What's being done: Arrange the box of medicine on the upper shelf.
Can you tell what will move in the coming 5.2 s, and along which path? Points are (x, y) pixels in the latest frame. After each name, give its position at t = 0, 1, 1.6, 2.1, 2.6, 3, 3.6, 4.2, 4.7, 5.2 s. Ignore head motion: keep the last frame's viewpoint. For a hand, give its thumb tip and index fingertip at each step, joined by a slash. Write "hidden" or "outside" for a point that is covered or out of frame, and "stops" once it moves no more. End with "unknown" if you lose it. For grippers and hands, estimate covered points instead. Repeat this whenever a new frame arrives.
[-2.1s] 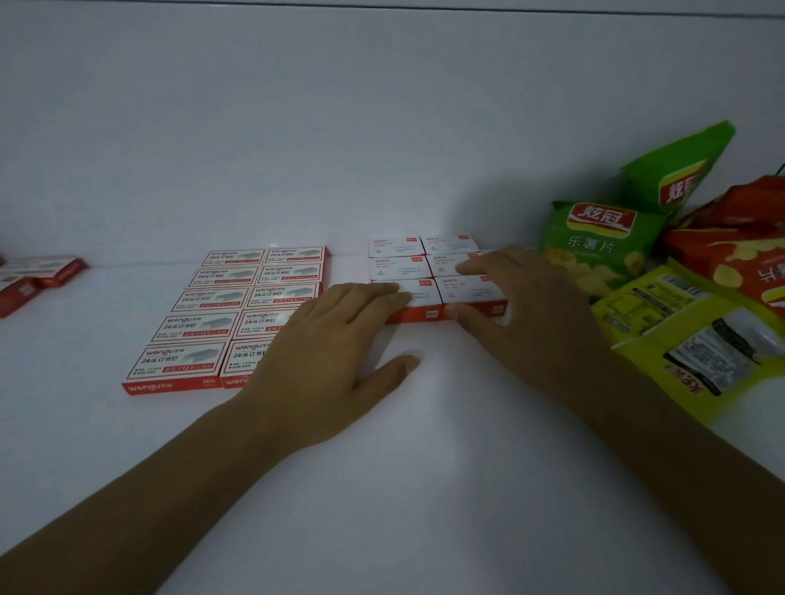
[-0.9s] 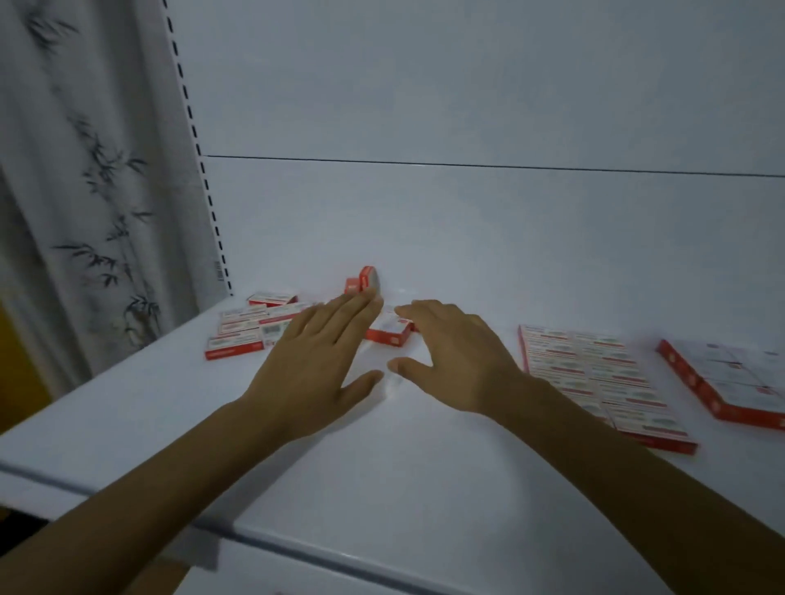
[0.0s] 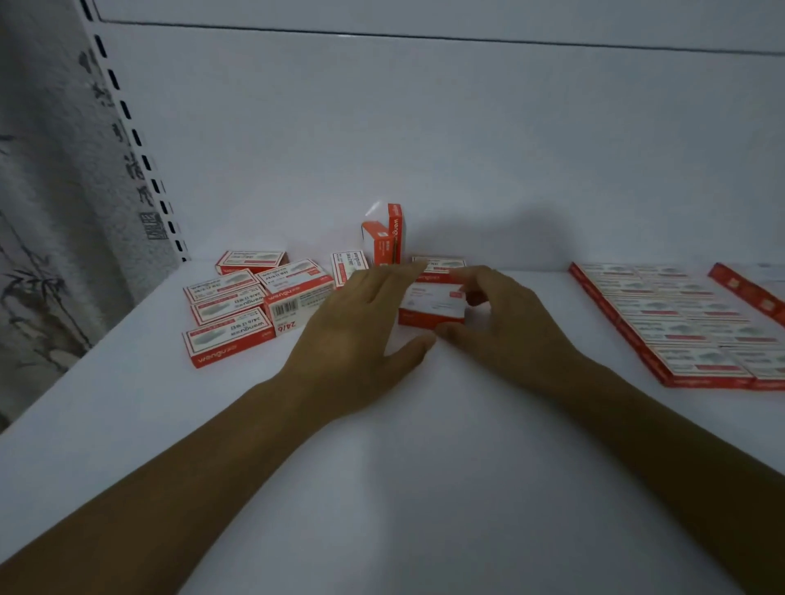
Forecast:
white and red paper clip box: (433, 304) (446, 256) (749, 205) outside outside outside outside stops
left hand: (437, 334)/(423, 260) (443, 327)/(412, 227) outside outside outside outside outside (762, 297)/(758, 189) (311, 356)/(266, 252) (227, 376)/(197, 285)
right hand: (432, 322)/(445, 271) (444, 281)/(462, 221) (760, 251)/(784, 156) outside outside outside outside outside (355, 327)/(344, 220) (251, 367)/(250, 300)

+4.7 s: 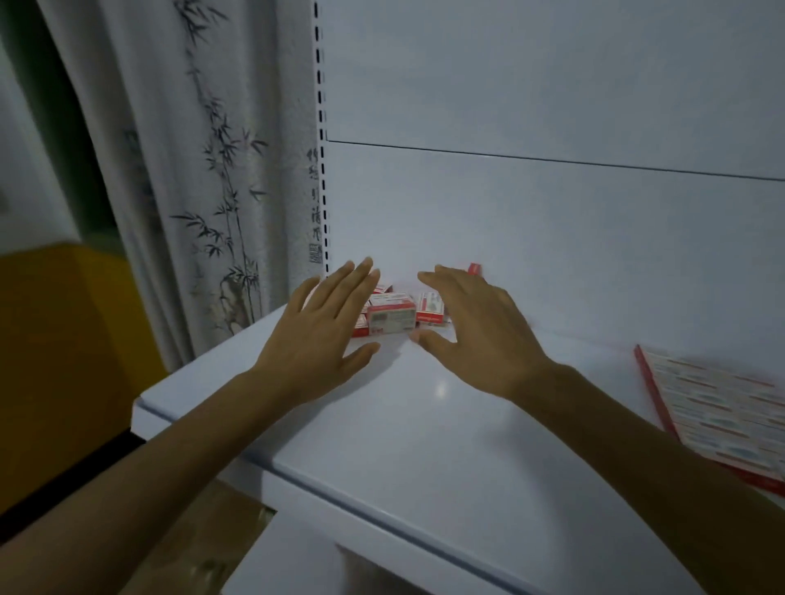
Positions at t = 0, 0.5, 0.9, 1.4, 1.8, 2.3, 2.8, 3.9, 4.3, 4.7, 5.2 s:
red and white 24/6 staple box: (392, 319) (392, 319) (392, 327) (380, 330) (470, 298) (739, 357) outside outside (724, 359) (744, 391) (706, 356)
left hand: (379, 342)/(371, 275) (330, 343)/(330, 288) (330, 347)/(336, 297) (332, 345)/(340, 292) (459, 343)/(455, 249) (746, 412)/(747, 317) outside outside/(770, 363) (724, 352)/(742, 338) (746, 347)/(745, 337) (700, 395)/(675, 387)
right hand: (407, 326)/(418, 263) (345, 344)/(356, 304) (381, 333)/(386, 321) (369, 301)/(368, 309) (478, 287)/(456, 282) (748, 359)/(727, 338) outside outside (744, 388)/(737, 334) (753, 399)/(729, 331) (702, 363)/(702, 345)

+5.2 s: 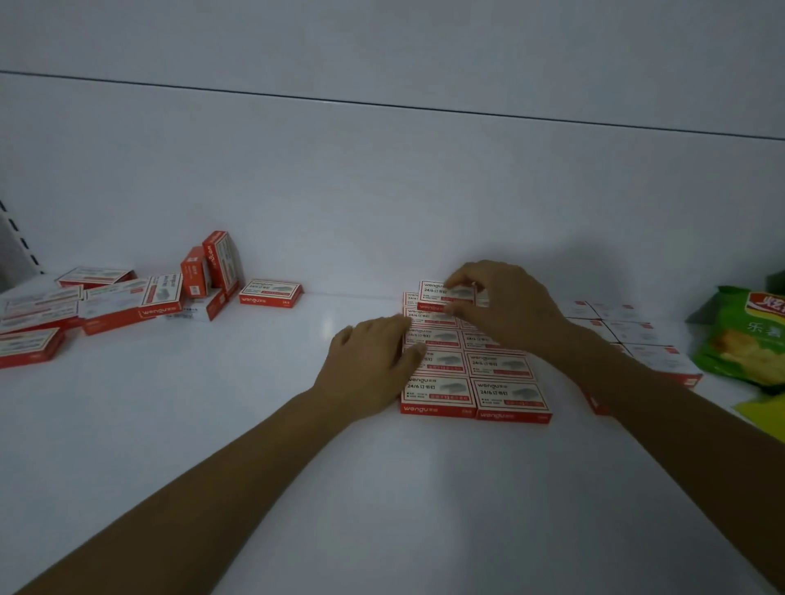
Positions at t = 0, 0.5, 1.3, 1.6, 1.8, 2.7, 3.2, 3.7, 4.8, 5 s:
red and white 24/6 staple box: (446, 296) (426, 295) stops
red and white 24/6 staple box: (162, 294) (162, 294) (162, 294) (162, 294) (162, 294) (162, 294) (162, 294) (163, 292) (125, 334) (104, 333)
left hand: (428, 339)/(424, 332) (424, 340)/(418, 325) (447, 354)/(442, 312) (454, 362)/(448, 329) (450, 365)/(451, 328) (451, 363)/(462, 345) (364, 347)/(370, 304) (71, 367)/(110, 320) (59, 353)/(70, 292) (45, 345)/(42, 318)
right hand: (440, 304)/(444, 286) (431, 309)/(428, 306) (459, 337)/(466, 296) (462, 345)/(465, 318) (462, 341)/(464, 314) (425, 308)/(432, 316) (375, 299)/(378, 265) (128, 302)/(139, 273) (94, 340)/(84, 321) (64, 329)/(76, 314)

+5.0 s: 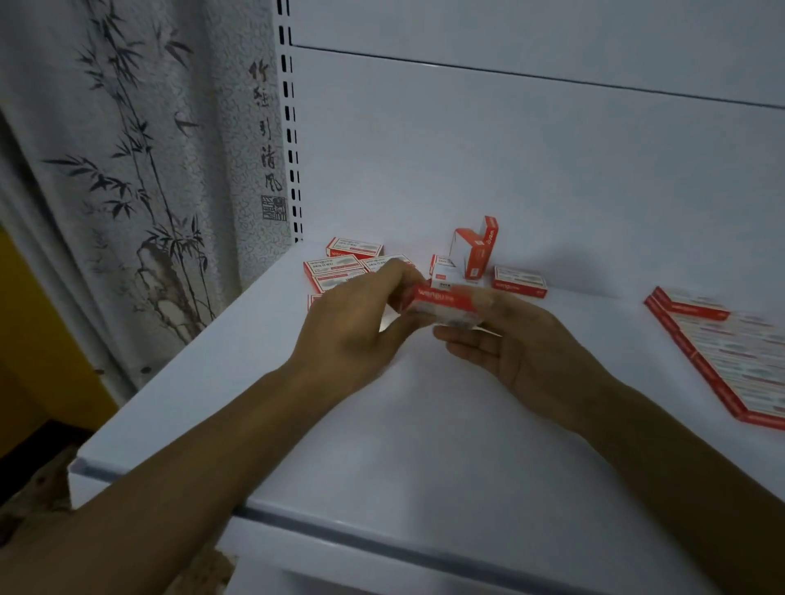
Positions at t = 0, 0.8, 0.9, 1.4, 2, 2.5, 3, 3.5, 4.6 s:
red and white 24/6 staple box: (444, 304) (519, 296) (557, 297) (762, 326) (761, 326) (756, 321) (727, 312) stops
white and red paper clip box: (383, 264) (383, 264) (383, 264) (383, 264) (383, 264) (383, 264) (383, 264) (383, 264) (399, 277)
left hand: (432, 310)/(426, 285) (492, 278)/(504, 251) (544, 280)/(563, 265) outside/(775, 293) outside/(756, 343) outside/(757, 344) outside/(752, 344) outside/(775, 311) (408, 325)/(395, 283)
right hand: (472, 298)/(450, 285) (553, 280)/(541, 252) (590, 285)/(575, 256) outside outside outside/(776, 303) outside/(752, 314) outside/(772, 292) (402, 290)/(394, 245)

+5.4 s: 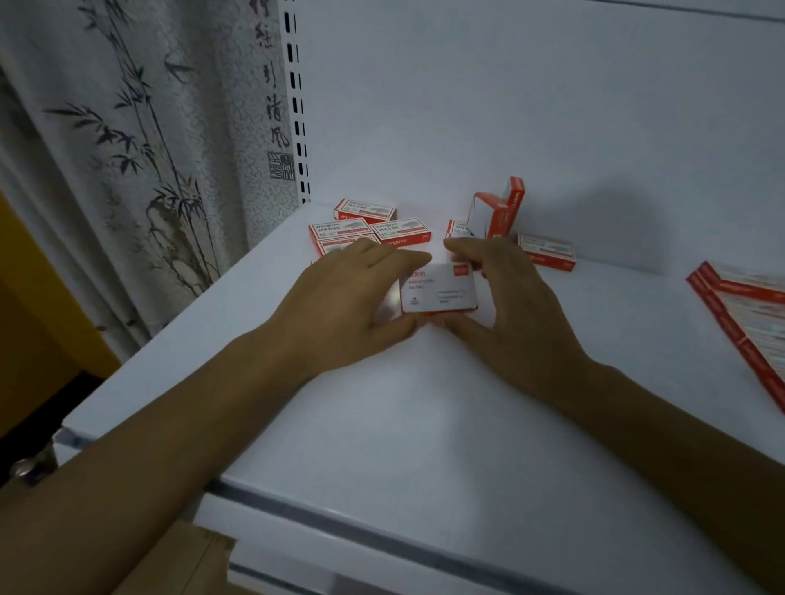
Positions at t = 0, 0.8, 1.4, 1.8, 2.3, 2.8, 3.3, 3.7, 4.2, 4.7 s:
white and red paper clip box: (438, 288) (727, 341) outside outside outside outside outside stops
white and red paper clip box: (460, 231) (460, 231) (460, 231) (460, 231) (460, 231) (460, 231) (460, 231) (460, 231) (460, 231) (484, 271)
left hand: (424, 316)/(419, 257) (735, 414)/(732, 263) outside outside outside outside outside outside (511, 350)/(496, 261) (493, 285)/(472, 237)
right hand: (432, 305)/(451, 243) (736, 392)/(745, 315) outside outside outside outside outside outside (517, 319)/(512, 249) (486, 291)/(503, 255)

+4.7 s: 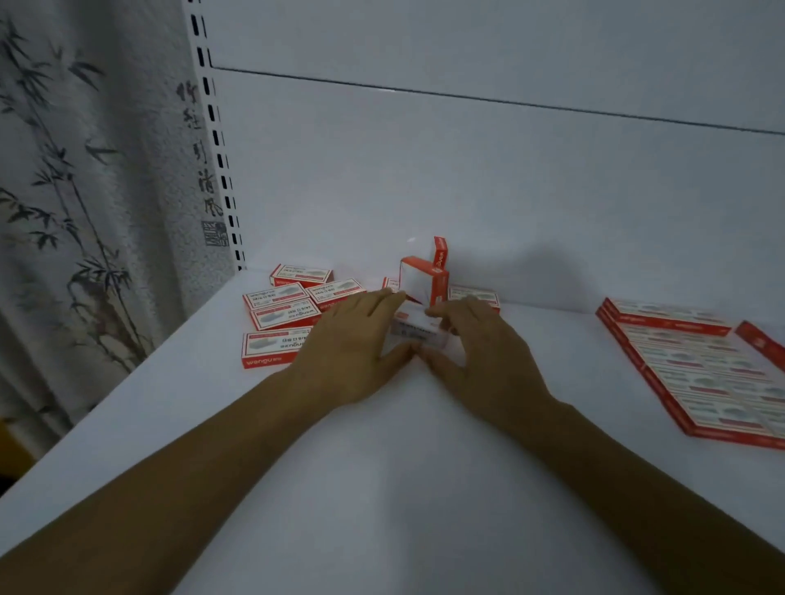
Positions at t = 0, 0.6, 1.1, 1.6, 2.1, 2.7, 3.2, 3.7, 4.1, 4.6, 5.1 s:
white and red paper clip box: (420, 325) (437, 304) (449, 259) (610, 304) outside outside outside outside outside outside outside
left hand: (422, 342)/(402, 296) (424, 338)/(414, 262) (441, 297)/(435, 274) (614, 322)/(613, 310) outside outside outside outside outside outside (757, 302)/(719, 193)
right hand: (417, 348)/(430, 311) (449, 325)/(457, 280) (450, 286)/(476, 236) (620, 342)/(650, 283) outside outside outside outside outside outside outside/(780, 220)

